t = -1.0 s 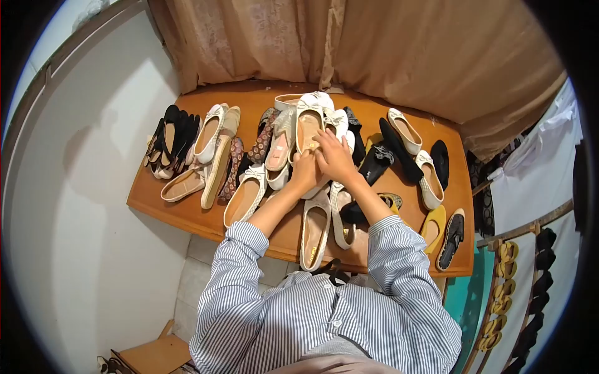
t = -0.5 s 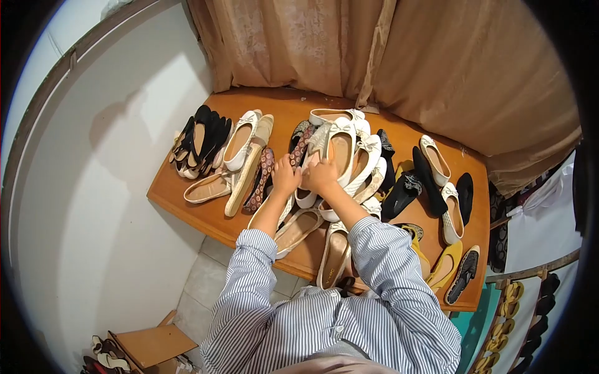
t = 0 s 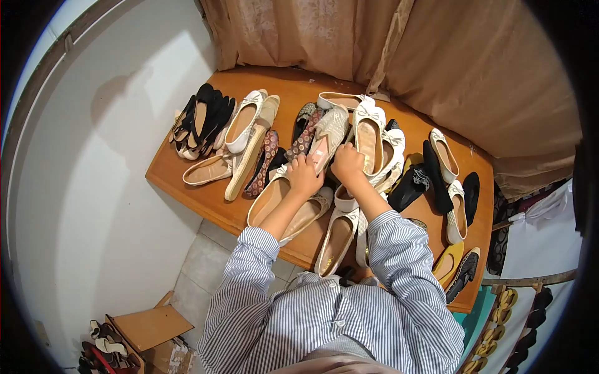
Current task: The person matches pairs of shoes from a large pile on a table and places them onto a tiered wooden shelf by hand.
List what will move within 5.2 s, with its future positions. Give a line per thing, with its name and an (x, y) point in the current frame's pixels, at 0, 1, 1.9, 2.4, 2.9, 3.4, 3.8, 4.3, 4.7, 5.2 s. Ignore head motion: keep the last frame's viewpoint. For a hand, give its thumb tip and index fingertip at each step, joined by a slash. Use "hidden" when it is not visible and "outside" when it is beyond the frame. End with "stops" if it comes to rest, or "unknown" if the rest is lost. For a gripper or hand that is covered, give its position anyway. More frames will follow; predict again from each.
beige espadrille mule with pink insole: (328, 137) (336, 137) (288, 130) (283, 108) (286, 107) (289, 110) (287, 112) (287, 100) (314, 99) (444, 227)
beige espadrille mule with pink insole: hidden hidden (211, 121) (211, 121) (234, 114) (226, 97) (227, 98) (237, 92) (258, 84) (420, 203)
white ballet flat with bow: (244, 121) (244, 121) (247, 117) (273, 119) (273, 119) (273, 119) (273, 119) (273, 119) hidden hidden
white ballet flat with bow: (368, 138) (432, 181) (402, 193) (402, 193) (402, 193) (402, 193) (402, 193) (402, 193) (402, 193) hidden
white ballet flat with bow: (389, 157) (385, 197) (383, 194) (383, 194) (383, 194) (383, 194) (383, 194) (383, 194) (383, 194) hidden
left hand: (321, 171)/(310, 157) (335, 169)/(315, 150) (246, 140)/(233, 133) (269, 138)/(267, 134) (240, 130)/(236, 131) (230, 125)/(233, 120) (231, 125)/(233, 121) (251, 129)/(252, 118) (274, 128)/(278, 117) (385, 222)/(398, 206)
right hand: (338, 161)/(343, 152) (382, 154)/(386, 151) (297, 143)/(296, 152) (289, 120)/(287, 127) (292, 121)/(291, 126) (294, 124)/(293, 128) (293, 125)/(294, 131) (291, 122)/(292, 121) (311, 123)/(314, 118) (424, 243)/(429, 234)

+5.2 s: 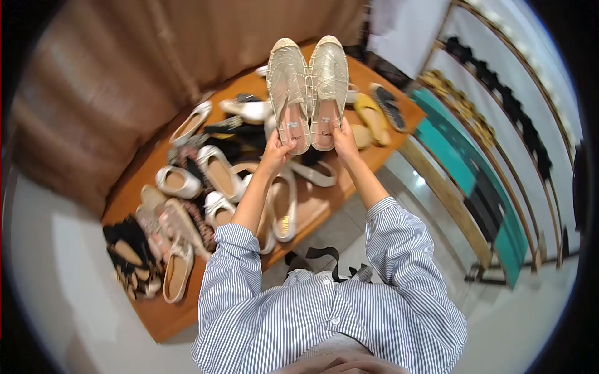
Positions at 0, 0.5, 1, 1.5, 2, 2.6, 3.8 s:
beige espadrille mule with pink insole: (328, 93) (520, 207) (537, 248) (541, 241) (537, 234) (539, 235) (541, 235)
beige espadrille mule with pink insole: (289, 95) (524, 200) (541, 236) (546, 232) stops
left hand: (295, 141)/(290, 125) (494, 224)/(497, 204) (527, 248)/(528, 243) (537, 242)/(536, 238) (537, 238)/(535, 232) (536, 239)/(533, 233) (534, 237)/(533, 227)
right hand: (332, 117)/(328, 111) (514, 223)/(511, 216) (531, 257)/(533, 252) (537, 251)/(538, 248) (536, 246)/(536, 243) (538, 246)/(538, 246) (538, 238)/(541, 240)

